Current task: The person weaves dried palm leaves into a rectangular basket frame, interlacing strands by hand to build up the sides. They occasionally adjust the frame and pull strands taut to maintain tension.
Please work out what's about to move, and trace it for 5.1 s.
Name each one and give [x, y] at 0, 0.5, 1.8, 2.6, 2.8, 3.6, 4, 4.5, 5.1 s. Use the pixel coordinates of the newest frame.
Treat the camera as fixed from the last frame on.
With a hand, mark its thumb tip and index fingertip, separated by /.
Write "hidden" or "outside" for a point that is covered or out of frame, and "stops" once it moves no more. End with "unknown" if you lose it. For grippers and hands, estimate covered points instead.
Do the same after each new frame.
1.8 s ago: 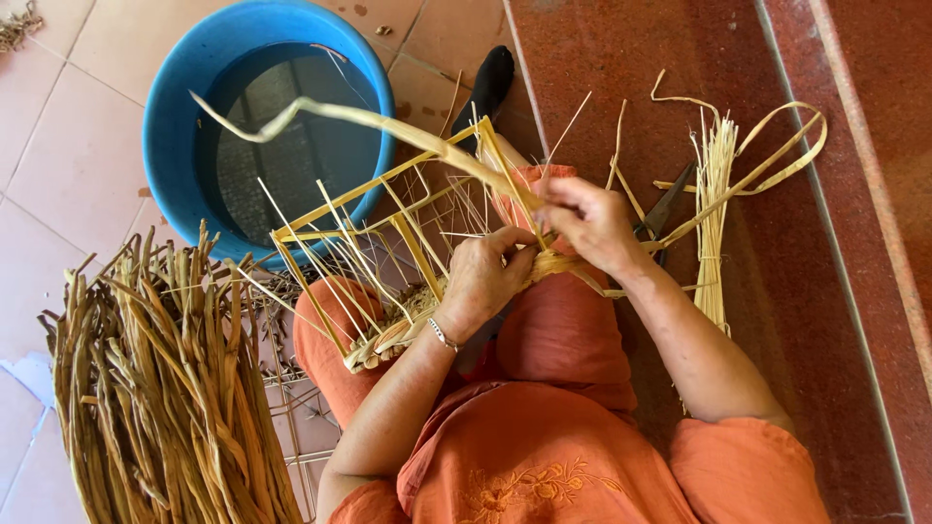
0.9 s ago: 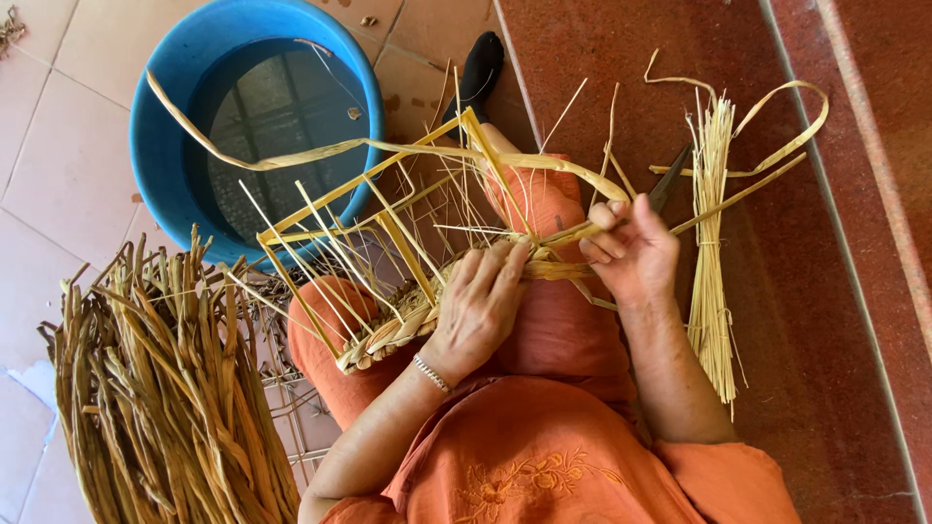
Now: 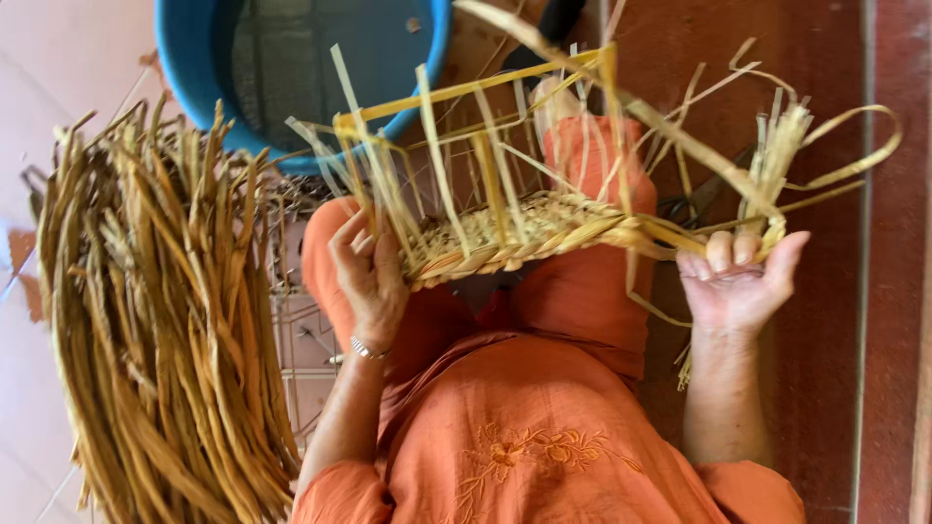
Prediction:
rectangular woven basket frame: [495, 182] [486, 188] [480, 178] [486, 187] [488, 182] [485, 205] [470, 194] [485, 202] [480, 193]
dried palm leaf strand: [655, 124] [713, 125] [421, 24] [518, 87] [498, 119] [585, 99] [592, 134] [514, 194] [376, 333]
long tapered palm leaf strand: [794, 204] [751, 225] [764, 220] [851, 250] [849, 209] [554, 390] [484, 358] [482, 389] [485, 362]
left hand: [385, 239]/[365, 219] [384, 239]/[364, 219] [630, 211]/[641, 195] [628, 217]/[625, 214] [626, 224]/[624, 224] [580, 287]/[612, 264] [590, 198]/[567, 144] [569, 274]/[588, 272] [325, 321]/[379, 317]
right hand: [811, 237]/[747, 267] [813, 220]/[791, 231] [648, 252]/[631, 245] [637, 254]/[662, 228] [646, 226]/[659, 208] [602, 207]/[599, 191] [605, 207]/[587, 203] [603, 213]/[596, 213] [600, 228]/[594, 212]

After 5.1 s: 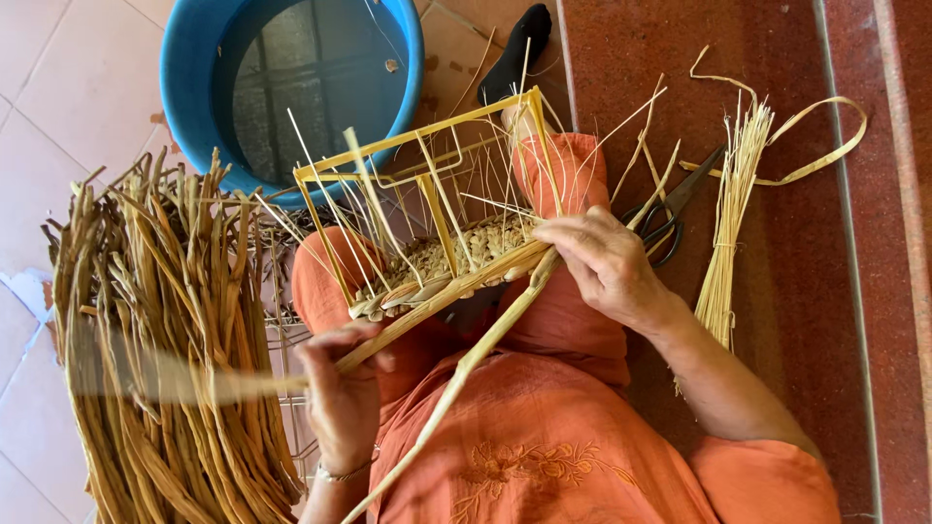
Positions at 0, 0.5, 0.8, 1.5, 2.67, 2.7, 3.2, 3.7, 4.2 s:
rectangular woven basket frame: [437, 215] [442, 227] [456, 247] [449, 234] [448, 229] [448, 230] [451, 231] [455, 224] [456, 222]
dried palm leaf strand: [349, 361] [331, 353] [360, 382] [450, 362] [498, 385] [501, 391] [492, 390] [503, 381] [366, 292]
long tapered palm leaf strand: [459, 378] [338, 463] [313, 474] [396, 143] [298, 185] [298, 188] [339, 247] [376, 379] [338, 370]
left hand: [298, 355]/[351, 345] [358, 305]/[351, 288] [372, 308]/[374, 312] [455, 431]/[500, 376] [515, 290]/[527, 277] [520, 302]/[531, 286] [487, 283]/[498, 270] [469, 343]/[454, 301] [451, 303]/[460, 278]
right hand: [556, 236]/[547, 221] [550, 266]/[543, 252] [558, 288]/[552, 273] [554, 260]/[558, 244] [545, 259]/[542, 244] [542, 259]/[540, 245] [532, 264]/[543, 263] [533, 252]/[548, 227] [533, 275]/[520, 256]

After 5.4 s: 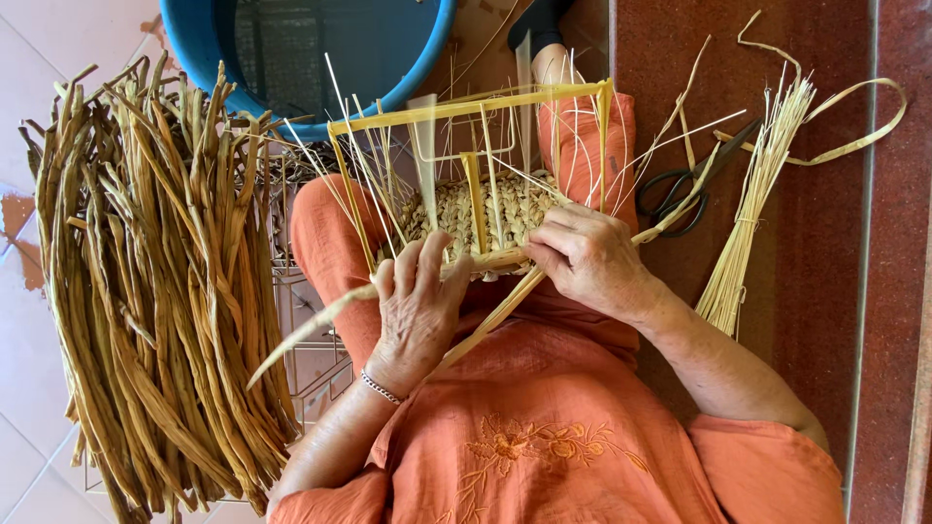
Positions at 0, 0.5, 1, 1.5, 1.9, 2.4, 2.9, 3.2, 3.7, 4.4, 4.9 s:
dried palm leaf strand: [371, 291] [374, 327] [370, 332] [469, 340] [462, 366] [463, 373] [471, 346] [265, 345] [481, 111] [572, 112] [533, 155]
long tapered palm leaf strand: [473, 338] [489, 317] [281, 267] [276, 279] [301, 263] [331, 349] [329, 335] [395, 310] [303, 352] [321, 381] [334, 383]
left hand: [456, 280]/[461, 256] [476, 326]/[460, 301] [487, 295]/[490, 279] [500, 296]/[500, 277] [442, 276]/[441, 258] [450, 299]/[447, 295] [472, 379]/[457, 349] [366, 301]/[365, 285] [465, 241]/[472, 202] [457, 264]/[448, 257] [437, 273]/[432, 272]
right hand: [528, 255]/[538, 248] [523, 229]/[524, 227] [527, 267]/[521, 253] [518, 252]/[515, 240] [505, 270]/[510, 258] [508, 245]/[525, 252] [500, 235]/[488, 229] [497, 274]/[496, 252] [486, 248]/[494, 237] [500, 244]/[492, 217] [486, 255]/[490, 218]

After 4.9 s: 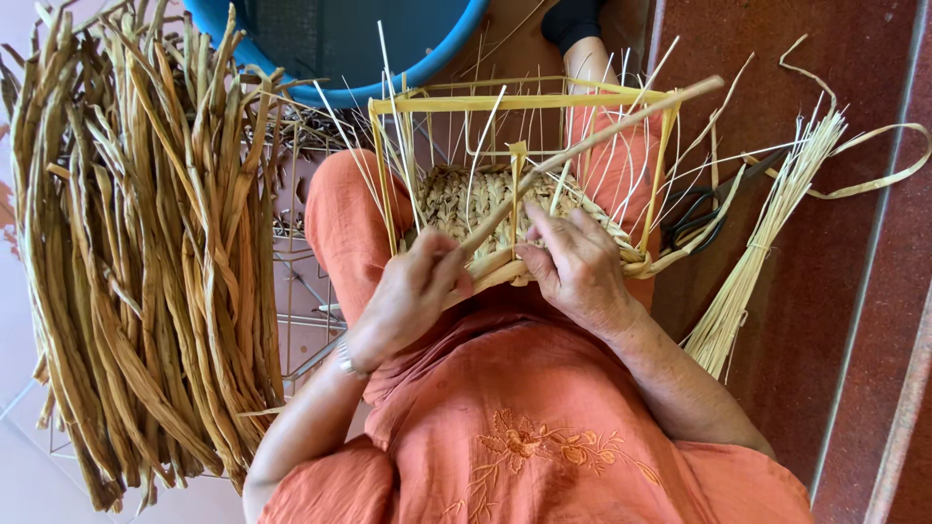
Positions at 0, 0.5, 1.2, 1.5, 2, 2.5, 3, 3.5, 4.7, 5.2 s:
rectangular woven basket frame: [521, 189] [529, 183] [505, 179] [518, 185] [524, 179] [517, 178] [555, 180] stops
dried palm leaf strand: [582, 148] [509, 220] [268, 321] [277, 299] [316, 297] [309, 298] [320, 282] [336, 299] [321, 350] [230, 160]
long tapered palm leaf strand: [342, 357] [467, 299] [410, 323] [413, 325] [428, 314] [410, 321] [292, 335] [260, 298] [280, 348] [314, 361]
left hand: [461, 255]/[454, 253] [443, 290]/[453, 295] [220, 299]/[261, 304] [223, 276]/[268, 286] [446, 327]/[434, 302] [432, 322]/[425, 300] [385, 312]/[393, 280] [518, 221]/[502, 198] [413, 278]/[409, 274] [494, 240]/[463, 239]
right hand: [517, 245]/[529, 208] [523, 249]/[526, 234] [645, 232]/[655, 213] [631, 233]/[631, 250] [584, 262]/[591, 231] [582, 238]/[591, 247] [526, 276]/[520, 232] [534, 241]/[537, 231] [492, 244]/[484, 229] [512, 259]/[505, 240]

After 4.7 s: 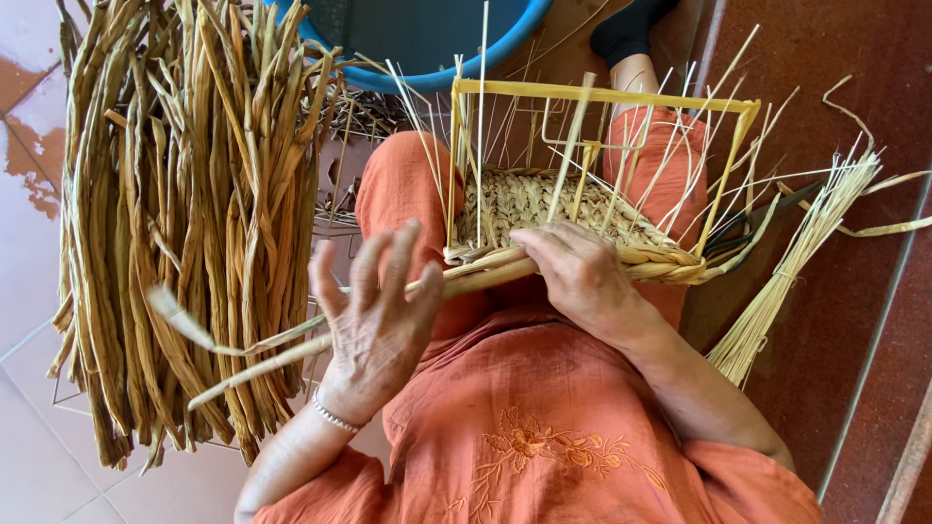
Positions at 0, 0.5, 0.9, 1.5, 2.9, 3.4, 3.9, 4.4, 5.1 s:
rectangular woven basket frame: [590, 186] [589, 188] [598, 187] [602, 187] [597, 193] [596, 187] [594, 205] stops
dried palm leaf strand: [342, 338] [271, 139] [320, 171] [345, 220] [322, 312] [438, 325] [445, 343] [427, 361] [431, 380]
long tapered palm leaf strand: [299, 332] [328, 348] [339, 387] [401, 331] [447, 133] [301, 259] [372, 291] [372, 287] [367, 279]
long pale palm leaf strand: hidden hidden hidden hidden hidden hidden hidden [248, 191] [51, 323]
left hand: [438, 274]/[436, 269] [518, 244]/[487, 241] [506, 279]/[500, 269] [467, 247]/[455, 225] [489, 247]/[474, 226] [485, 293]/[480, 266] [469, 266]/[461, 267] [278, 216]/[266, 219] outside/[5, 339]
right hand: [517, 248]/[512, 232] [537, 264]/[534, 245] [526, 247]/[527, 234] [496, 247]/[506, 245] [508, 250]/[510, 244] [493, 245]/[482, 239] [507, 237]/[518, 235] stops

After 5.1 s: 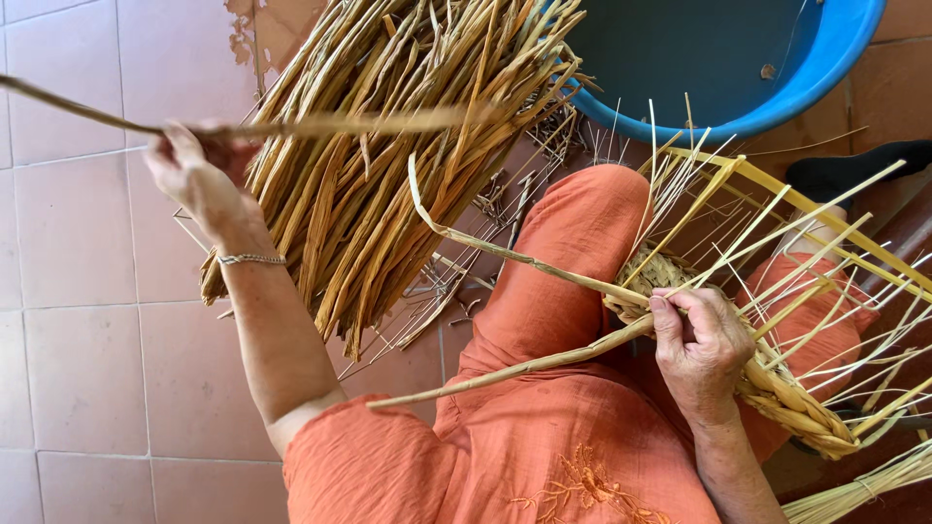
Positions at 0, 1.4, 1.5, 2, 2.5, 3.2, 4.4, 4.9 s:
rectangular woven basket frame: [772, 306] [775, 286] [777, 288] [784, 294] [771, 304] [791, 311] stops
dried palm leaf strand: [510, 373] [537, 407] [537, 405] [531, 311] [670, 163] [547, 222] [507, 246] [519, 248]
long tapered palm leaf strand: [502, 255] [476, 225] [481, 218] [479, 230] [455, 259] [434, 311] [438, 311] [457, 225]
long pale palm leaf strand: [218, 131] [395, 201] [400, 195] [396, 229] [412, 272] [410, 323] [442, 321] [461, 233]
left hand: [160, 119]/[175, 122] [625, 313]/[634, 298] [631, 314]/[639, 296] [609, 304]/[618, 286] [623, 260]/[641, 244] [532, 242]/[539, 261] [545, 310]/[555, 294] [557, 269]/[568, 259]
right hand: [654, 293]/[667, 297] [642, 322]/[655, 317] [645, 315]/[657, 314] [642, 287]/[634, 270] [636, 286]/[645, 268] [617, 273]/[639, 280] [633, 282]/[647, 247] [631, 288]/[643, 249]

